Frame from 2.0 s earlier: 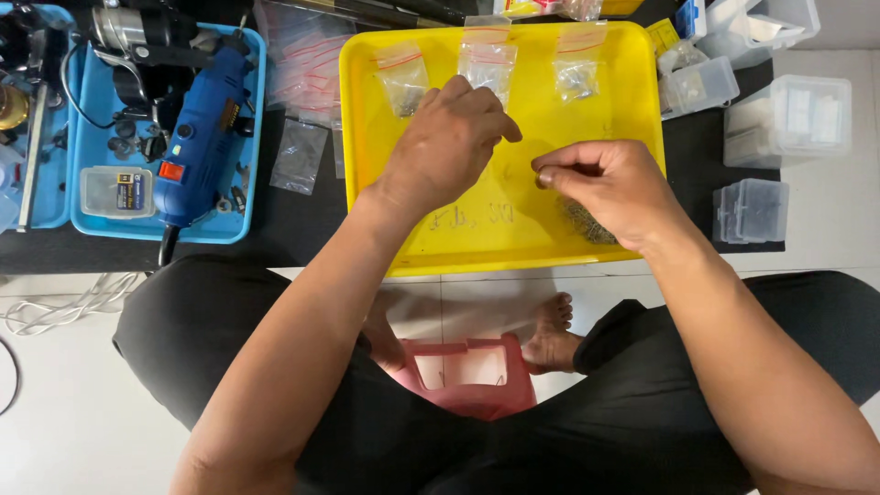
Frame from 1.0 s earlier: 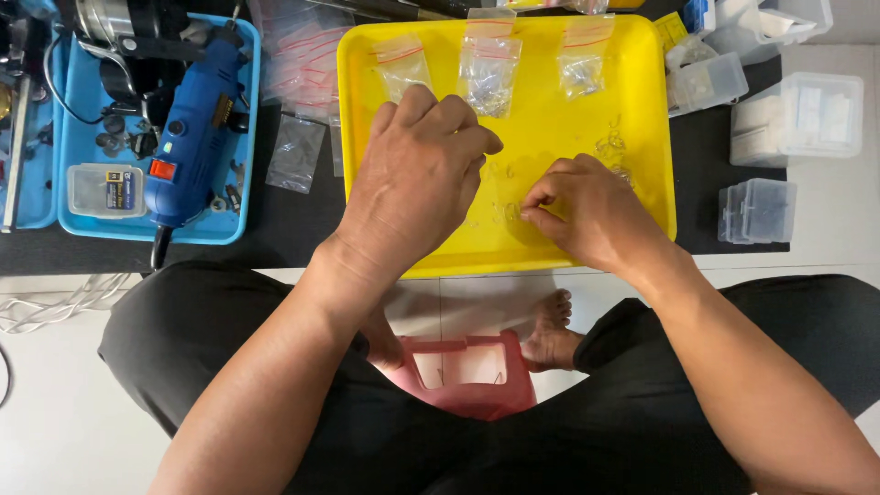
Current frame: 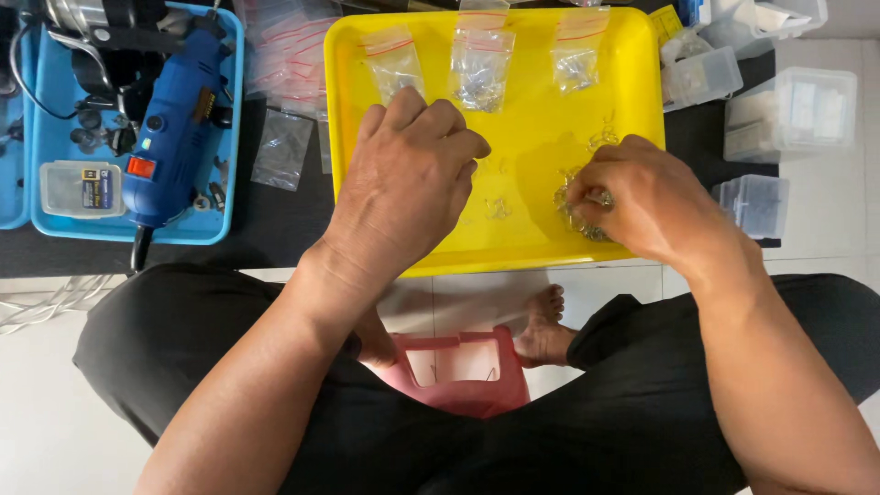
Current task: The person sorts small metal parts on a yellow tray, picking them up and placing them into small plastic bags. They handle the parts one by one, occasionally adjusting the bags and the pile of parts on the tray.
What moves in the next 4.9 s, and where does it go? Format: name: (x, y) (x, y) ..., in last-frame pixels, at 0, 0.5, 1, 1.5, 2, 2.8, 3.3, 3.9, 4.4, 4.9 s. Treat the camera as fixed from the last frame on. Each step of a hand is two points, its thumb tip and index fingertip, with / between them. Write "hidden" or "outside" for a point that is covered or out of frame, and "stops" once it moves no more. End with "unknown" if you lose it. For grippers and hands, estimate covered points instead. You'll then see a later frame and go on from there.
small clear zip bag: (282, 150) (282, 150) (282, 150) (282, 150) (296, 148) (339, 139) (367, 133) (440, 161) (465, 145) (471, 172)
left hand: (473, 159)/(480, 151) (473, 163)/(480, 154) (438, 183)/(459, 171) (381, 186)/(398, 162) (287, 99)/(291, 74) (331, 121)/(326, 76) (335, 122)/(341, 71) (435, 145)/(434, 127) (482, 160)/(469, 139) (471, 185)/(470, 141)
right hand: (579, 207)/(573, 196) (542, 230)/(545, 232) (517, 202)/(518, 202) (591, 167)/(589, 156) (583, 154)/(587, 140) (634, 114)/(634, 104) (639, 127)/(636, 120) (457, 199)/(474, 156) (476, 154)/(487, 149) (481, 170)/(496, 174)

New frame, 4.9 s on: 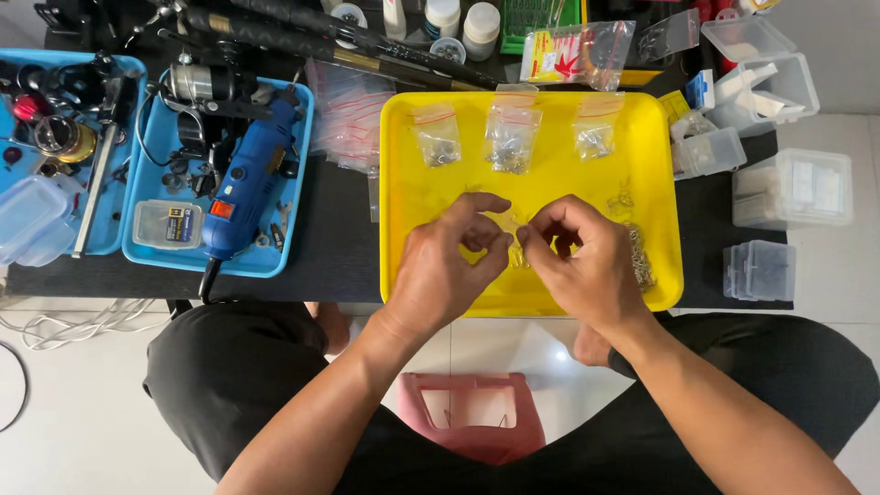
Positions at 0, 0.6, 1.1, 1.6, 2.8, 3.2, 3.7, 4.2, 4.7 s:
small clear zip bag: (506, 234) (519, 240) (497, 229) (486, 218) (488, 221) (499, 231) (488, 225) stops
left hand: (506, 244)/(507, 208) (524, 254)/(521, 211) (513, 246)/(509, 204) (503, 236)/(496, 185) (508, 238)/(498, 189) (519, 250)/(513, 203) (514, 242)/(503, 194) (517, 250)/(511, 203) (513, 245)/(505, 198)
right hand: (514, 232)/(527, 235) (524, 255)/(537, 228) (538, 227)/(531, 222) (547, 245)/(547, 242) (540, 262)/(541, 256) (534, 226)/(536, 220) (525, 258)/(524, 247) (554, 225)/(550, 223) (530, 242)/(525, 231)

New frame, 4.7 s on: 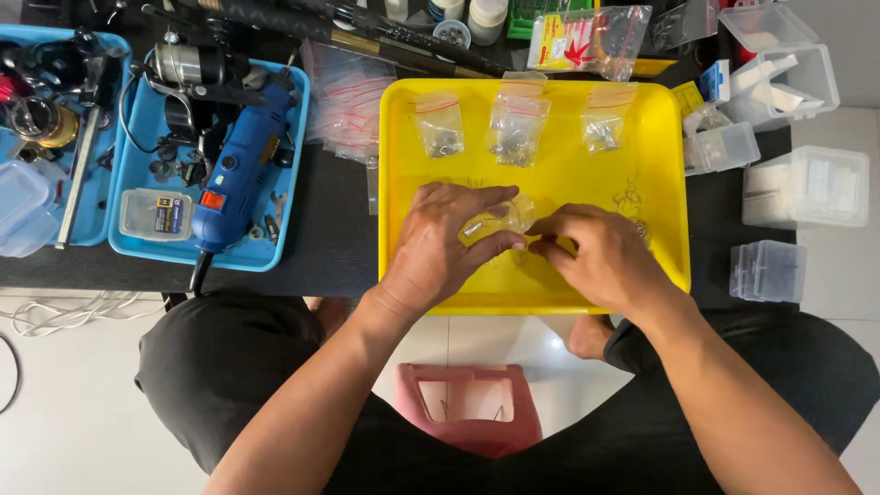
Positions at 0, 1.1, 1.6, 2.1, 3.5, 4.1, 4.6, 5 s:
small clear zip bag: (498, 219) (514, 238) (495, 209) (503, 226) (490, 208) (472, 200) stops
left hand: (521, 240)/(513, 191) (531, 257)/(528, 211) (523, 235)/(507, 182) (524, 245)/(519, 196) (515, 229)/(501, 170) (505, 218)/(490, 163) stops
right hand: (537, 237)/(532, 225) (553, 237)/(549, 234) (523, 259)/(524, 250) (558, 228)/(572, 224) (549, 218)/(549, 207) (493, 258)/(488, 242) (487, 247)/(480, 251) (489, 250)/(484, 250)

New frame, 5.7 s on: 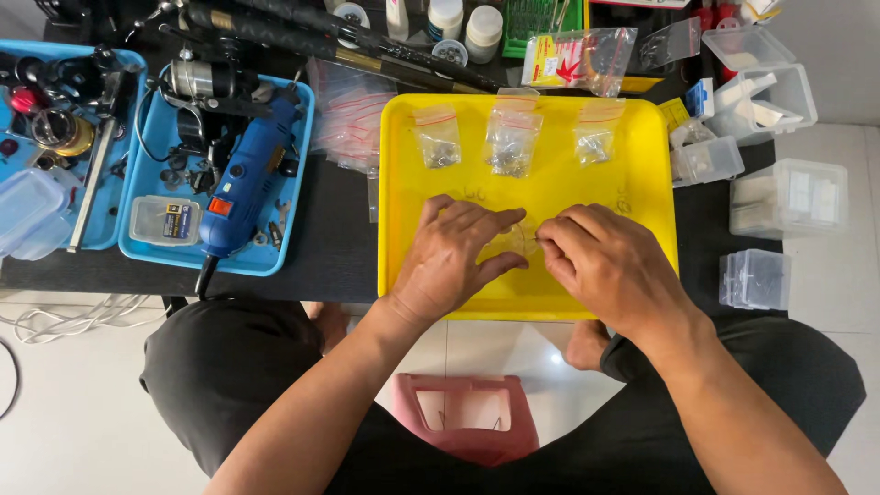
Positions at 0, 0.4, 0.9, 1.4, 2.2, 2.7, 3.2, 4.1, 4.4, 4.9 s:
small clear zip bag: (506, 242) (507, 245) (466, 191) (457, 189) (489, 223) (495, 230) (503, 207) (525, 243) (522, 256) (527, 259)
left hand: (526, 258)/(519, 215) (528, 261)/(524, 220) (500, 221)/(478, 167) (487, 208)/(457, 156) (511, 244)/(496, 188) (520, 253)/(507, 200) (530, 258)/(502, 186) (517, 242)/(516, 232) (509, 231)/(514, 224) (512, 249)/(519, 233)
right hand: (548, 244)/(545, 242) (535, 246)/(530, 244) (508, 237)/(501, 224) (459, 262)/(465, 261) (544, 207)/(545, 204) (526, 225)/(523, 215) (533, 219)/(529, 190) (529, 253)/(530, 235) (539, 234)/(535, 235) (555, 231)/(552, 229)

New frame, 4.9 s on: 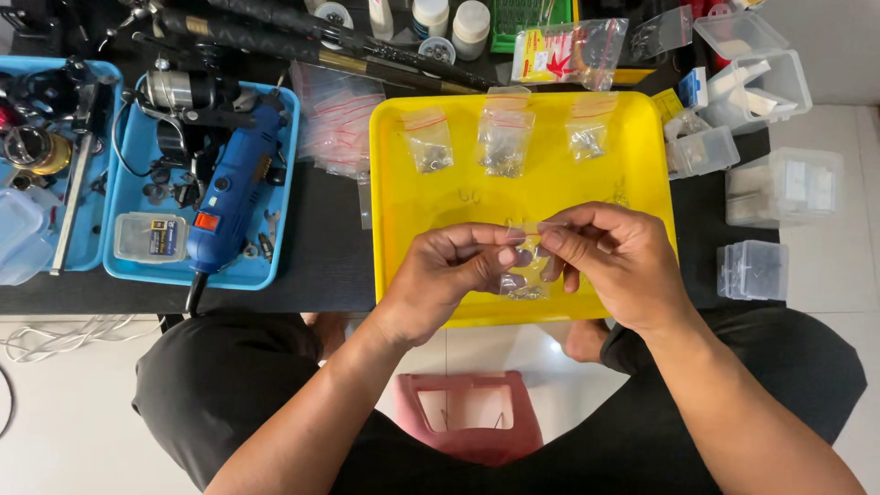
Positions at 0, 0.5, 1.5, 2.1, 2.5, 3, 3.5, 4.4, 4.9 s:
small clear zip bag: (524, 263) (570, 234) (506, 144) stops
left hand: (508, 254)/(515, 236) (373, 159)/(369, 139) (324, 137)/(316, 117) (359, 196)/(361, 173) (353, 181)/(351, 166) (347, 194)/(340, 175) (348, 193)/(341, 163) (363, 199)/(352, 169) (366, 198)/(356, 171)
right hand: (551, 234)/(547, 232) (584, 236)/(577, 235) (564, 145)/(570, 119) (633, 218)/(631, 203) (583, 261)/(585, 239) (543, 232)/(541, 223) (613, 209)/(611, 198) (589, 196)/(584, 193) (547, 219)/(536, 219)

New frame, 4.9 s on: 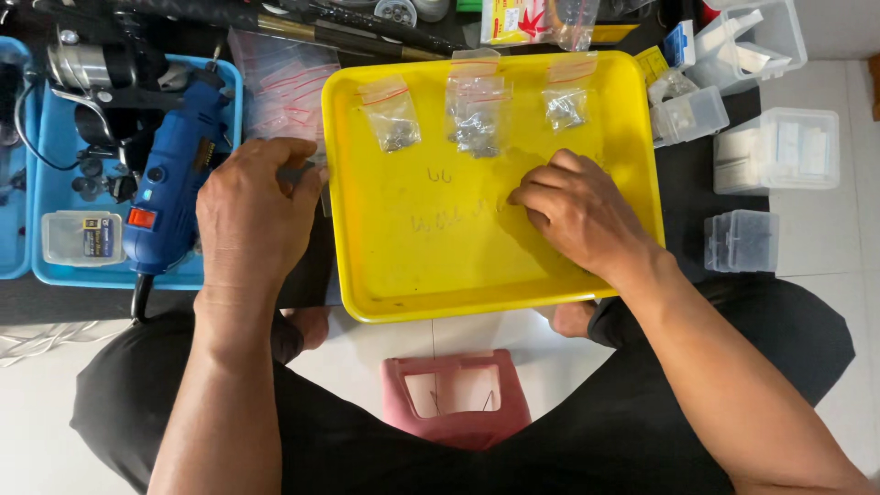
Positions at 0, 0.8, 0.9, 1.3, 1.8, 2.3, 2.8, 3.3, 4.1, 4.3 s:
left hand: (324, 181)/(311, 150) (555, 213)/(580, 184) (573, 205)/(599, 172) (530, 200)/(553, 185) (486, 168)/(521, 154) (498, 182)/(530, 180) (458, 197)/(464, 184) (442, 195)/(453, 183) (579, 192)/(598, 184) (576, 185)/(585, 186)
right hand: (525, 195)/(514, 196) (635, 160)/(615, 161) (639, 157)/(621, 156) (628, 162)/(616, 164) (559, 184)/(559, 182) (555, 175)/(558, 168) (514, 175)/(513, 169) (491, 178)/(481, 177) (646, 186)/(616, 172) (646, 178)/(623, 186)

